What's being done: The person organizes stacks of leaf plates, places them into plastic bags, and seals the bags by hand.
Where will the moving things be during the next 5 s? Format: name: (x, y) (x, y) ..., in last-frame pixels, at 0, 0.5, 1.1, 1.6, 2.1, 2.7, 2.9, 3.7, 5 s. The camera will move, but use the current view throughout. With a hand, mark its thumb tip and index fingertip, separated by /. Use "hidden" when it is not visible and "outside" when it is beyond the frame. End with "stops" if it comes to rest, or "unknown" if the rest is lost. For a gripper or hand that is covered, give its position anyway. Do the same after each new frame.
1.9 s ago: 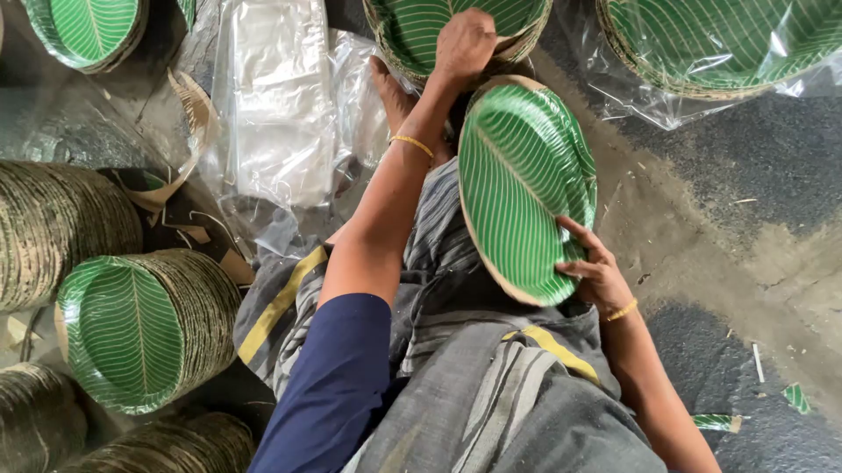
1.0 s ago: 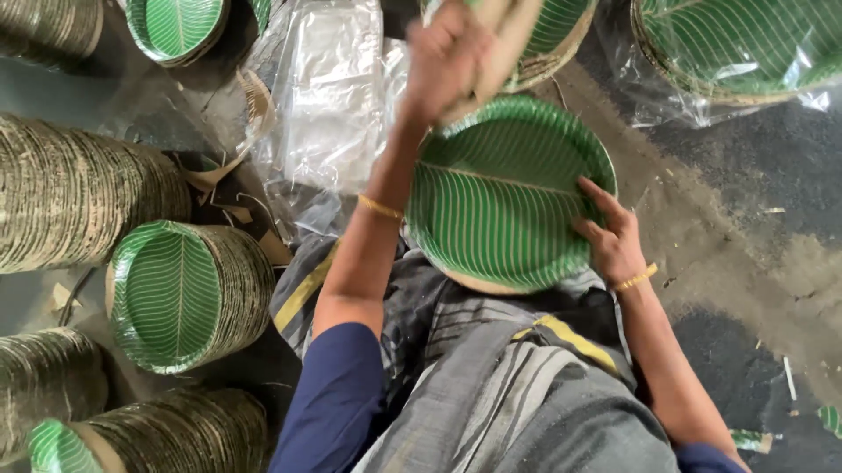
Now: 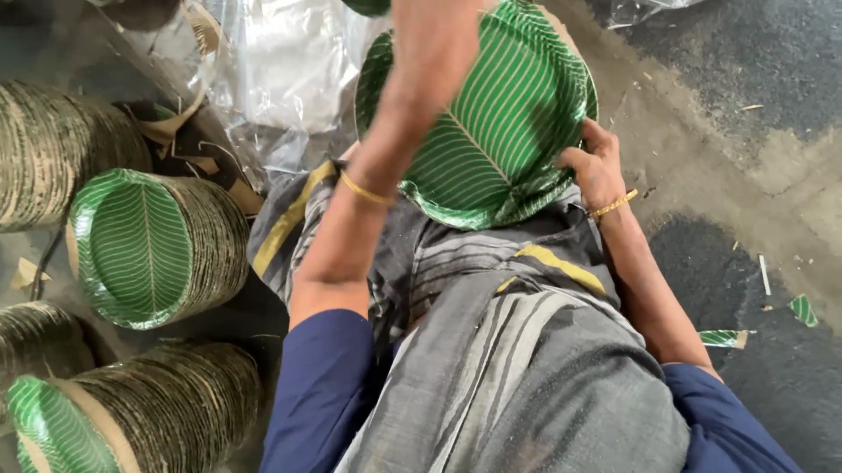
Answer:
stack of green leaf-print plates: (479, 118) (495, 116) (495, 109) (488, 110) (472, 113) (461, 101) (473, 104) (460, 103) (468, 95)
right hand: (564, 155)/(557, 130) (573, 83)/(589, 46) (576, 66)/(582, 62) (554, 56)/(575, 37) (570, 61)/(587, 75) (553, 99)/(569, 104) (559, 58)/(557, 34) (560, 77)/(574, 84) (545, 22)/(555, 10)

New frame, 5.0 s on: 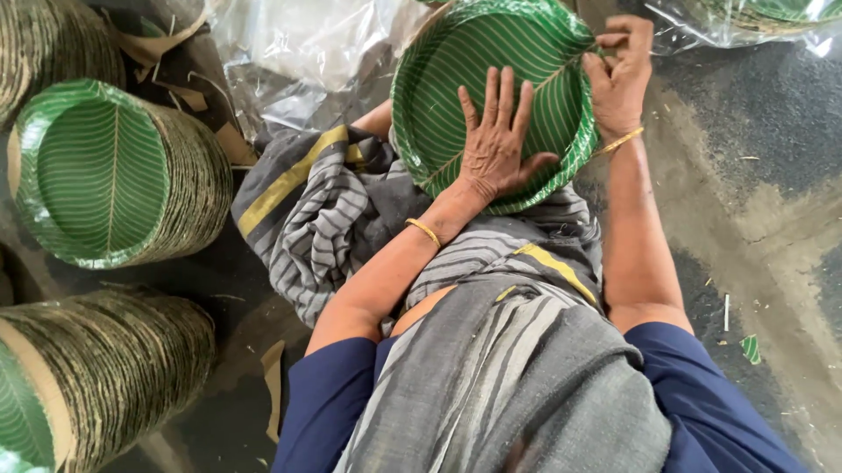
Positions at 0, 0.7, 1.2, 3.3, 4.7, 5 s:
stack of green leaf-print plates: (495, 105) (521, 87) (437, 105) (441, 90) (330, 154) (329, 156)
small bunch of green leaf-print plates: (92, 173) (92, 173) (93, 209) (429, 94) hidden hidden
left hand: (557, 155)/(531, 84) (310, 103)/(296, 90) (151, 182)/(146, 184) (51, 228)/(43, 225) (347, 190)/(341, 166) (250, 219)/(237, 205)
right hand: (586, 55)/(599, 45) (577, 135)/(572, 102) (508, 144)/(492, 110) (553, 97)/(546, 102) (349, 208)/(342, 130) (373, 190)/(362, 120)

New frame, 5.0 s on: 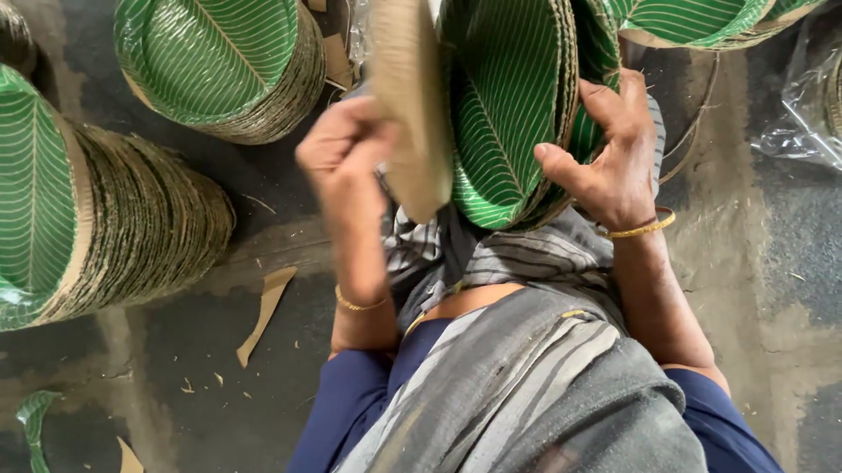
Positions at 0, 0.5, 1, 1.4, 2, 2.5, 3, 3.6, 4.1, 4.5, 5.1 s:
stack of green leaf-print plates: (520, 105) (517, 112) (519, 112) (516, 110) (570, 129) (638, 159) (640, 162) (632, 140) (640, 146) (640, 146) (647, 157)
left hand: (404, 130)/(404, 110) (517, 158)/(518, 126) (459, 140)/(455, 108) (527, 159)/(520, 119) (463, 150)/(438, 70) (576, 186)/(619, 160) (566, 197)/(602, 183) (650, 187)/(695, 117) (668, 196)/(688, 129) (668, 190)/(684, 123) (608, 116)/(608, 72)
right hand: (537, 157)/(564, 86) (502, 195)/(542, 103) (510, 184)/(549, 106) (500, 199)/(538, 109) (627, 161)/(653, 89) (677, 198)/(700, 160) (634, 237)/(685, 204) (707, 196)/(735, 168) (670, 219)/(695, 189) (665, 218)/(668, 199) (693, 217)/(700, 199)

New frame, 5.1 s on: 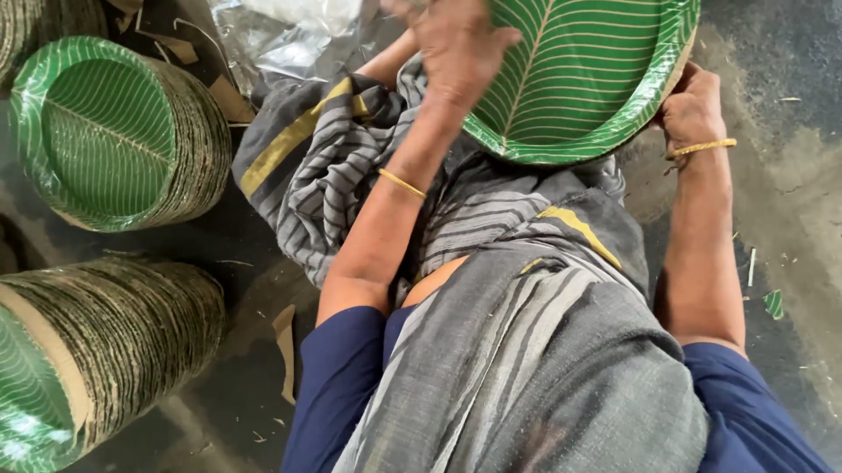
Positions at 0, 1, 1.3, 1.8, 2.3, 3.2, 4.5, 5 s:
stack of green leaf-print plates: (566, 53) (587, 41) (562, 57) (557, 50) (545, 55) (550, 55) (541, 72) (541, 72)
clear plastic bag: (305, 18) (305, 18) (305, 18) (305, 18) (305, 18) (384, 14) (522, 48) (529, 53)
left hand: (500, 35)/outside (506, 5)/(490, 15) (454, 67)/(447, 69) (465, 40)/(447, 17) (450, 18)/(436, 12) (337, 26)/(344, 10) (554, 179)/(553, 83) (525, 139)/(527, 118)
right hand: (649, 87)/(648, 64) (485, 108)/(493, 20) (465, 107)/(486, 16) (476, 105)/(493, 16) (452, 132)/(444, 36) (456, 107)/(453, 46) (732, 55)/(623, 16) (608, 108)/(616, 90)

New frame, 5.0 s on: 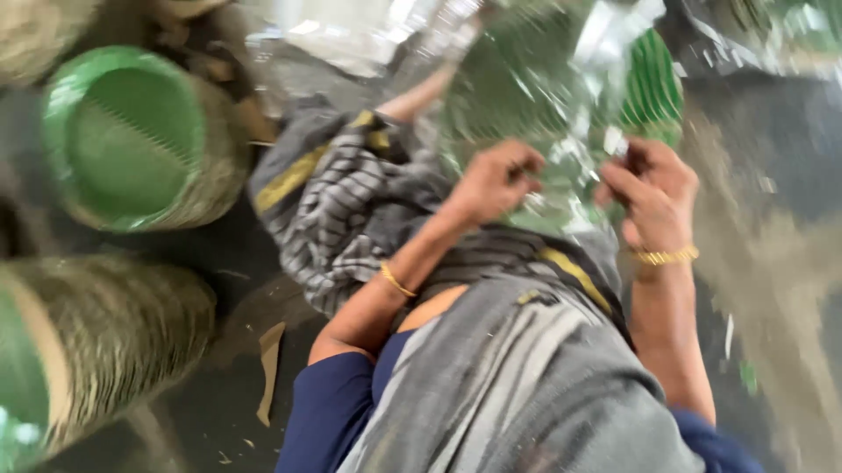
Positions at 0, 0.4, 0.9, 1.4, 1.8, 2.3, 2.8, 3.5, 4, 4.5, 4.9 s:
clear plastic bag: (546, 112) (562, 108) (558, 106) (542, 113) (541, 124) (444, 182) (463, 162) outside outside outside outside
left hand: (533, 185)/(538, 166) (536, 201)/(531, 182) (532, 203)/(527, 187) (554, 191)/(536, 185) (505, 152)/(505, 160) (476, 134)/(474, 116) (409, 159)/(447, 150) (380, 26)/outside outside (454, 86)/(459, 70) (443, 71)/(441, 81)
right hand: (610, 167)/(618, 153) (633, 145)/(634, 139) (615, 156)/(617, 151) (562, 171)/(562, 177) (578, 166)/(577, 177) (550, 190)/(603, 94) (560, 166)/(542, 169) (682, 15)/(688, 8) (700, 12)/(713, 4) (627, 78)/(624, 69) (659, 59)/(643, 21)

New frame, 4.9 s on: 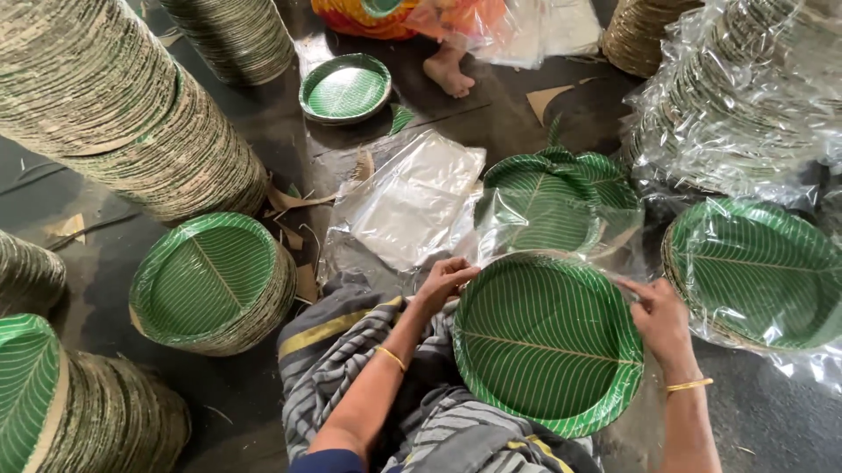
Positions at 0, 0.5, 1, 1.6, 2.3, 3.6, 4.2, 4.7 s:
stack of green leaf-print plates: (549, 343) (549, 343) (560, 343) (560, 348) (762, 292) (716, 294) stops
clear plastic bag: (553, 236) (559, 266) (562, 314) (563, 354) (752, 297) (708, 298) stops
left hand: (473, 268)/(470, 274) (478, 294)/(461, 296) (480, 352)/(469, 354) (450, 375)/(447, 373) (454, 371)/(450, 375) (473, 398)/(472, 399) stops
right hand: (637, 308)/(624, 278) (651, 331)/(642, 317) (673, 354)/(668, 353) (687, 407)/(690, 392) (754, 364)/(757, 361) (472, 373)/(462, 363) stops

